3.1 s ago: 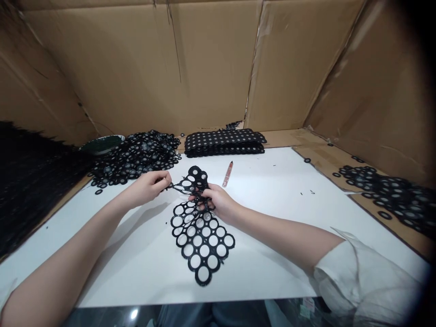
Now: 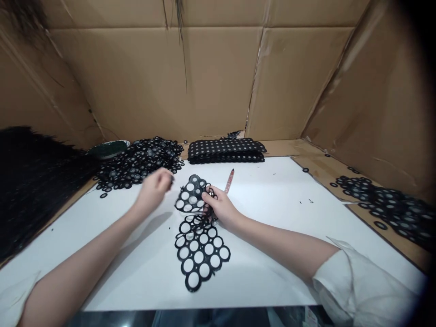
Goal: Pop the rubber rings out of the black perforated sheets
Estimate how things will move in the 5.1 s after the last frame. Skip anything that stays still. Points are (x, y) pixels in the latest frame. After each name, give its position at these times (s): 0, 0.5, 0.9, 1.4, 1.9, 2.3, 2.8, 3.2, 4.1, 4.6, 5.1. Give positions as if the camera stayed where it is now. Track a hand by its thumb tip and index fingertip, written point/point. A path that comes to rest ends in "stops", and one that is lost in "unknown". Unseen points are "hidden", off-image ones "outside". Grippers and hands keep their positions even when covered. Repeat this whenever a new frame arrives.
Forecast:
handful of black rubber rings: hidden hidden hidden hidden hidden hidden hidden hidden hidden (185, 194) (130, 165)
left hand: (164, 176)/(170, 181) (191, 190)/(189, 193) (193, 195)/(191, 198) (198, 194)/(191, 196) (200, 201)/(195, 203) (199, 201)/(196, 209) (185, 186)/(183, 191) (199, 199)/(195, 202) (193, 194)/(189, 198) (195, 192)/(193, 202) (137, 161)/(140, 168)
right hand: (202, 193)/(204, 196) (202, 196)/(201, 195) (204, 200)/(202, 199) (204, 201)/(200, 197) (203, 201)/(200, 199) (198, 196)/(199, 204) (199, 195)/(197, 201) (199, 197)/(197, 208) (199, 198)/(198, 206) (199, 200)/(199, 207) (202, 193)/(202, 199)

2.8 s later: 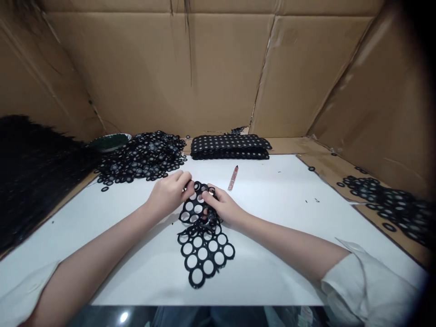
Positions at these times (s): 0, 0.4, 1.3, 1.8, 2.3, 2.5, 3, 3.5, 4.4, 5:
handful of black rubber rings: hidden hidden hidden (189, 191) (132, 159) (100, 163) (110, 169) hidden hidden hidden
single black rubber ring: hidden hidden hidden hidden (201, 186) (201, 186) (201, 188) (200, 187) (199, 190) (122, 165)
left hand: (189, 182)/(187, 187) (203, 196)/(199, 199) (196, 190)/(192, 195) (199, 189)/(197, 198) (139, 155)/(142, 163) (107, 160)/(102, 162) (120, 167)/(108, 167) (116, 166)/(101, 167) (200, 197)/(202, 187) (133, 160)/(135, 159)

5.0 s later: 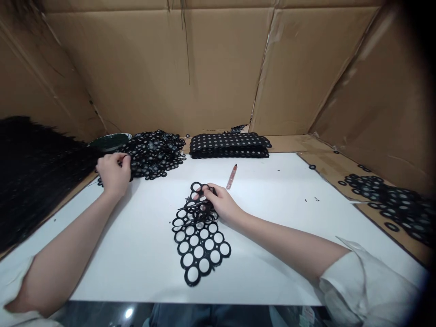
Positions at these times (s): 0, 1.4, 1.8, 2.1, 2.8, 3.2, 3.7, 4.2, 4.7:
black rubber lattice sheet with large holes: (200, 233) (196, 190) (109, 191) outside outside outside outside outside outside
left hand: (132, 158)/(134, 157) (155, 207)/(158, 195) (13, 205)/(24, 193) outside outside outside outside outside outside
right hand: (203, 187)/(200, 194) (235, 162)/(236, 169) (173, 157)/(184, 166) (68, 113)/(86, 119) outside outside outside outside/(1, 134) outside/(15, 135)

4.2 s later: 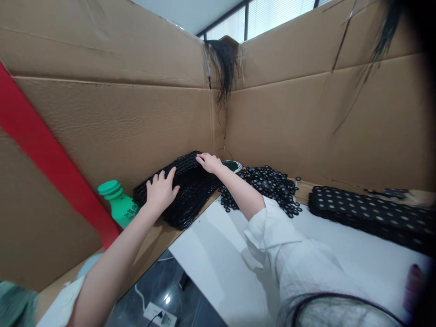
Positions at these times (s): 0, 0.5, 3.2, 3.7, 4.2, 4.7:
left hand: (179, 184)/(174, 167) (181, 173)/(178, 172) (184, 163)/(179, 177) (182, 161)/(181, 179) (183, 161)/(182, 177) (187, 159)/(180, 155)
right hand: (196, 157)/(197, 155) (199, 162)/(202, 157) (194, 209)/(203, 197) (176, 201)/(194, 181) (177, 195)/(193, 177) (178, 210)/(196, 186)

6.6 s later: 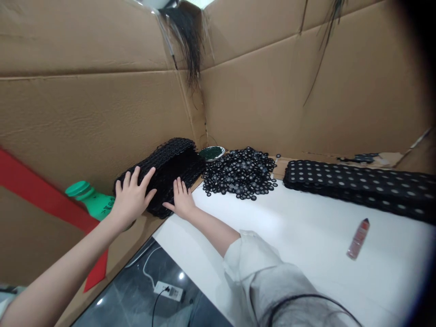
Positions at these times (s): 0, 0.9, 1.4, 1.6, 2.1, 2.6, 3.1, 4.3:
left hand: (155, 189)/(153, 169) (168, 224)/(163, 200) (174, 213)/(171, 195) (189, 200)/(186, 179) (188, 186)/(193, 164) (187, 185)/(190, 161) (187, 185)/(190, 164) (322, 179)/(316, 156)
right hand: (163, 203)/(175, 181) (305, 252)/(304, 224) (322, 248)/(320, 229) stops

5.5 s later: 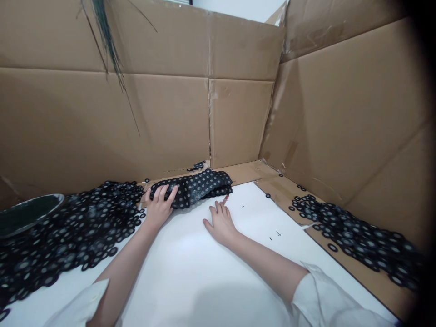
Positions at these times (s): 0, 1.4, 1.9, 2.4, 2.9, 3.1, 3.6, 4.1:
black perforated sheet filled with rings: (192, 188) (184, 230) (174, 267) (176, 248) (168, 245) (171, 245) (176, 245) (171, 244)
left hand: (168, 203)/(176, 188) (147, 267)/(139, 276) (110, 317)/(132, 277) (124, 279)/(129, 257) (112, 271)/(103, 274) (112, 275)/(101, 278) (109, 278)/(106, 282) (106, 275)/(102, 271)
right hand: (206, 219)/(211, 208) (204, 222)/(212, 208) (223, 242)/(227, 235) (228, 233)/(228, 234) (230, 235)/(230, 238) (231, 234)/(230, 236) stops

